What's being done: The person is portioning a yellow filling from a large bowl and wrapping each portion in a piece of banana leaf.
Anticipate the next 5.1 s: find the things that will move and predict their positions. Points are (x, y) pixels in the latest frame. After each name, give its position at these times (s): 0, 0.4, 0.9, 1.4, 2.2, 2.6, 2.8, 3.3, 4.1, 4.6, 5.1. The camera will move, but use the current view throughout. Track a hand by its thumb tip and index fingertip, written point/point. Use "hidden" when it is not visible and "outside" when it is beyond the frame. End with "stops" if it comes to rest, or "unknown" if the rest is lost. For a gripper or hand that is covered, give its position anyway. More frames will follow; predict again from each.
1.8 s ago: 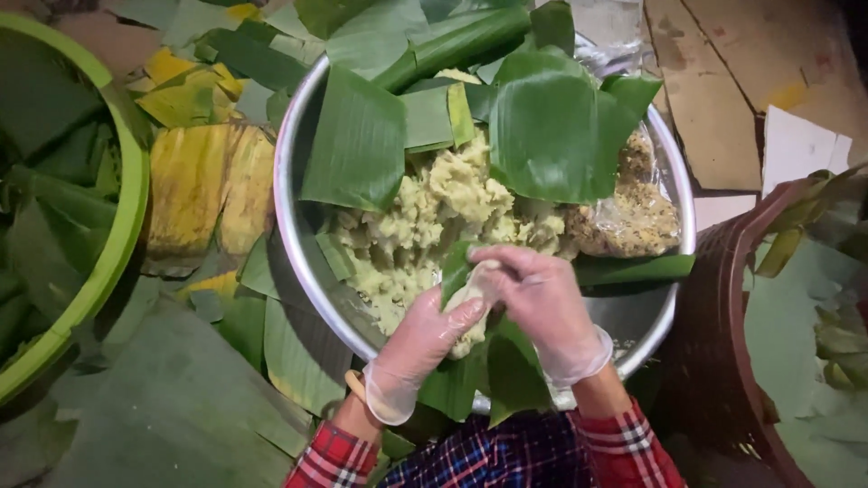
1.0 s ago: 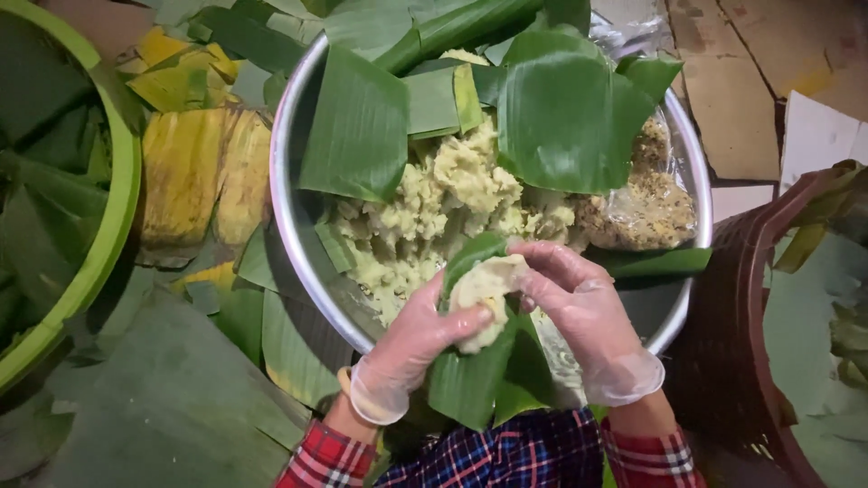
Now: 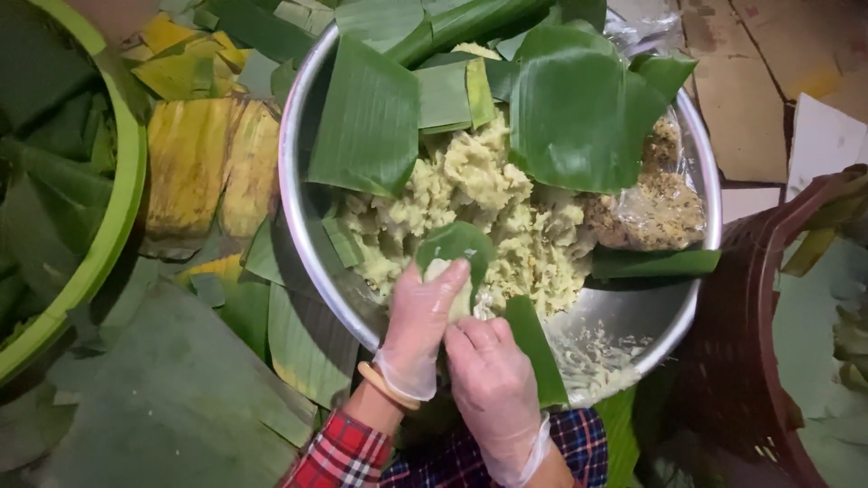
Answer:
pale yellow dough portion: (453, 290) (436, 288) (454, 306) (459, 316) (408, 385) (377, 427) (390, 456) outside outside outside outside
banana leaf wrapper piece: (456, 258) (437, 259) (455, 263) (450, 270) (442, 270) (377, 382) (381, 383) (351, 485) (372, 483) outside outside
long banana leaf strip: (537, 352) (537, 352) (571, 326) (498, 319) (488, 313) (521, 363) (407, 478) outside outside outside outside
left hand: (462, 269)/(457, 257) (417, 296)/(416, 238) (453, 273)/(453, 271) (460, 280)/(474, 257) (458, 276)/(480, 272) (340, 345)/(399, 338) (356, 405)/(398, 367) outside/(304, 436) (349, 474)/(378, 452) outside/(378, 451) (349, 463)/(380, 447)
right hand: (453, 343)/(443, 328) (570, 310)/(568, 267) (556, 306)/(566, 227) (483, 348)/(505, 272) (478, 347)/(480, 306) (530, 372)/(531, 330) (428, 474)/(434, 423) outside/(444, 482) outside outside outside

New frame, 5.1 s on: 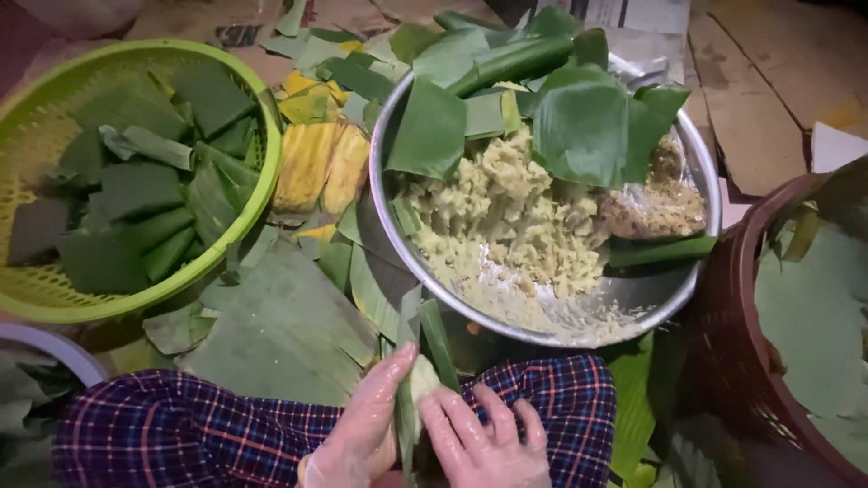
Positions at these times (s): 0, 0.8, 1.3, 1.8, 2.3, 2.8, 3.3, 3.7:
banana leaf wrapper piece: (408, 386) (400, 404) (378, 375) (412, 402) (377, 338) (356, 341) (310, 360) (236, 380)
long banana leaf strip: (439, 352) (426, 364) (407, 375) (426, 368) (403, 363) hidden hidden hidden
left hand: (407, 353)/(429, 352) (376, 361)/(405, 355) (396, 356)/(399, 336) (404, 364)/(411, 348) (386, 328)/(400, 318) (379, 343)/(382, 346) (321, 354)/(332, 345) (216, 367)/(227, 356)
right hand: (458, 423)/(431, 392) (443, 449)/(435, 414) (527, 359)/(528, 325) (423, 403)/(401, 356) (391, 402)/(401, 351) (382, 391)/(388, 353) (363, 397)/(362, 368) (321, 398)/(320, 374)

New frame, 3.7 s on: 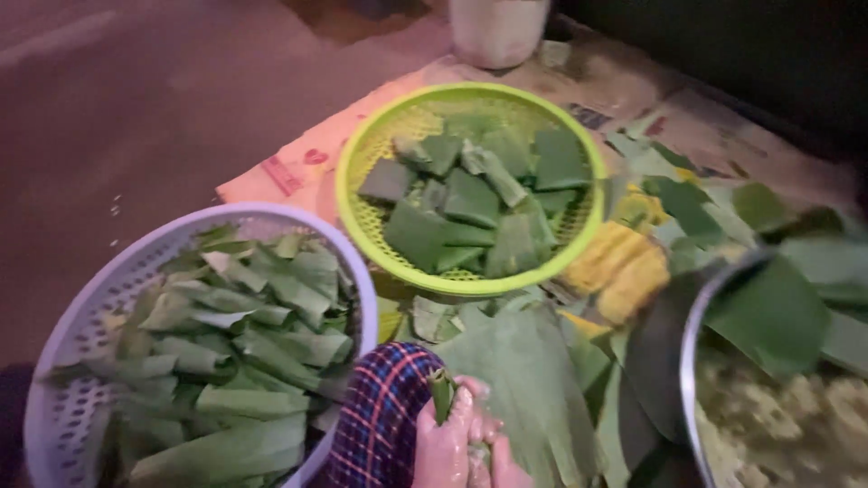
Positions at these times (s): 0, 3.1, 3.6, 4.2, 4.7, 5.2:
folded banana leaf packet: (437, 153) (426, 141) (431, 155) (525, 241) (535, 361) (566, 370)
left hand: (466, 393)/(477, 391) (437, 175)/(452, 149) (419, 145)/(392, 140) (483, 264)/(502, 244) (501, 348)/(502, 323) (542, 324)/(553, 309)

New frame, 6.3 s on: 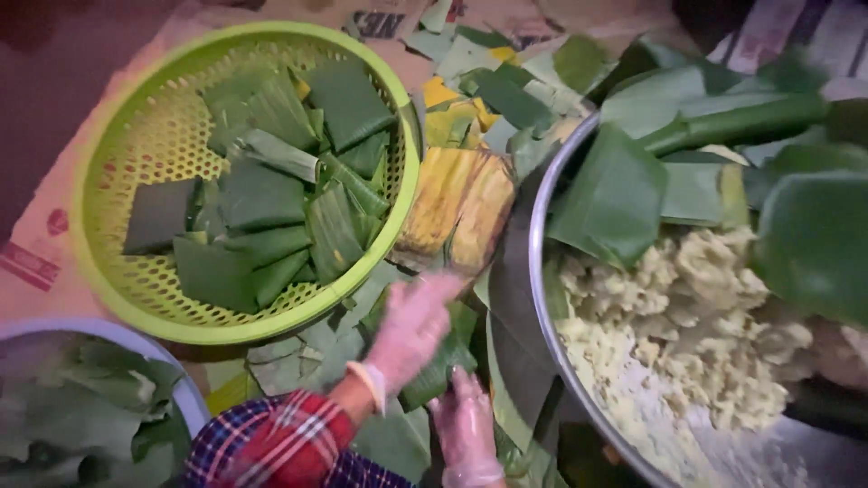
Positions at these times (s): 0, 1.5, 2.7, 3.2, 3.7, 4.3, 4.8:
folded banana leaf packet: (441, 359) (434, 351) (194, 144) (223, 115) (202, 134) stops
pale rolled banana leaf parcel: (281, 155) (281, 155) (281, 155) (281, 155) (281, 155) (306, 148) hidden
left hand: (436, 321)/(454, 281) (425, 349)/(422, 320) (136, 136)/(121, 123) (242, 143)/(221, 105) (158, 219)/(213, 161) (292, 153)/(302, 131) (243, 240)/(228, 163)
right hand: (451, 385)/(450, 361) (422, 326)/(437, 287) (433, 347)/(423, 328) unknown

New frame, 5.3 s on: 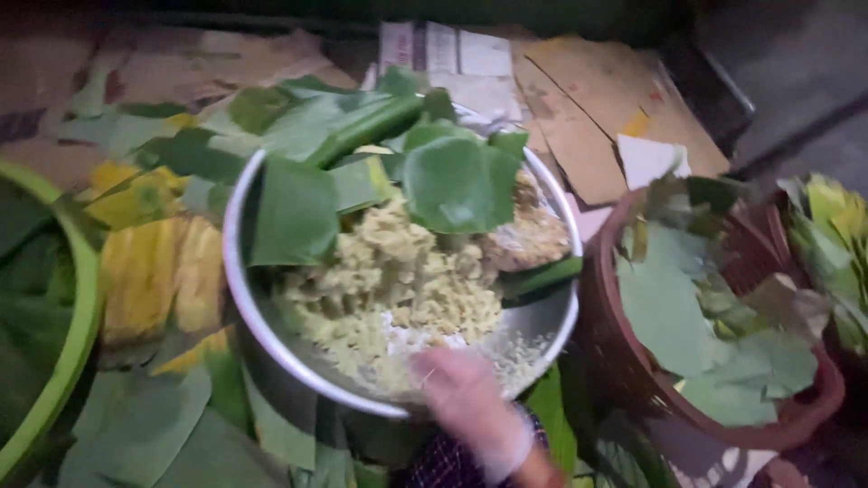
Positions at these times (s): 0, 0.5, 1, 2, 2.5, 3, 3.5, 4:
pale yellow dough portion: hidden hidden (403, 347) (428, 315) (434, 330) (444, 323) (433, 333) (420, 324)
left hand: outside/(111, 442) (414, 326)/(426, 295) (387, 300)/(392, 279) (387, 283)/(424, 276) (439, 306)/(444, 296) (446, 323)/(442, 292) (428, 324)/(432, 310) (418, 308)/(423, 292)
right hand: (422, 374)/(416, 363) (435, 316)/(436, 315) (406, 383)/(384, 353) (427, 342)/(418, 293) (438, 324)/(429, 318) (484, 307)/(479, 292) (527, 223)/(528, 231) (541, 224)/(542, 212)

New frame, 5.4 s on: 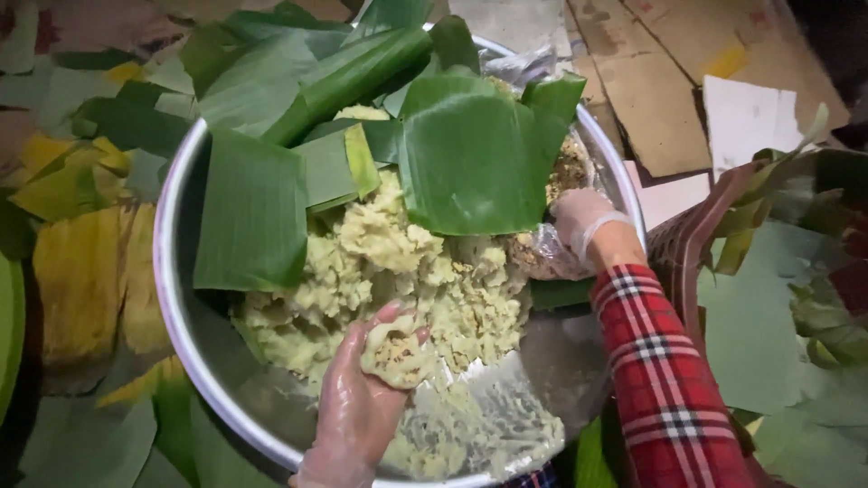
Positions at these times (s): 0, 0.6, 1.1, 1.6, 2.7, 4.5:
pale yellow dough portion: (399, 354) (385, 390) (377, 398) (449, 387) hidden outside
small glossy banana leaf piece: hidden hidden hidden hidden (422, 443) outside
left hand: (363, 326)/(388, 315) (362, 360)/(388, 348) (360, 375)/(368, 310) (473, 388)/(477, 351) outside/(431, 425) outside
right hand: (574, 224)/(571, 231) (384, 401)/(385, 395) (375, 399)/(354, 392) (450, 414)/(449, 331) (450, 452)/(441, 432) outside

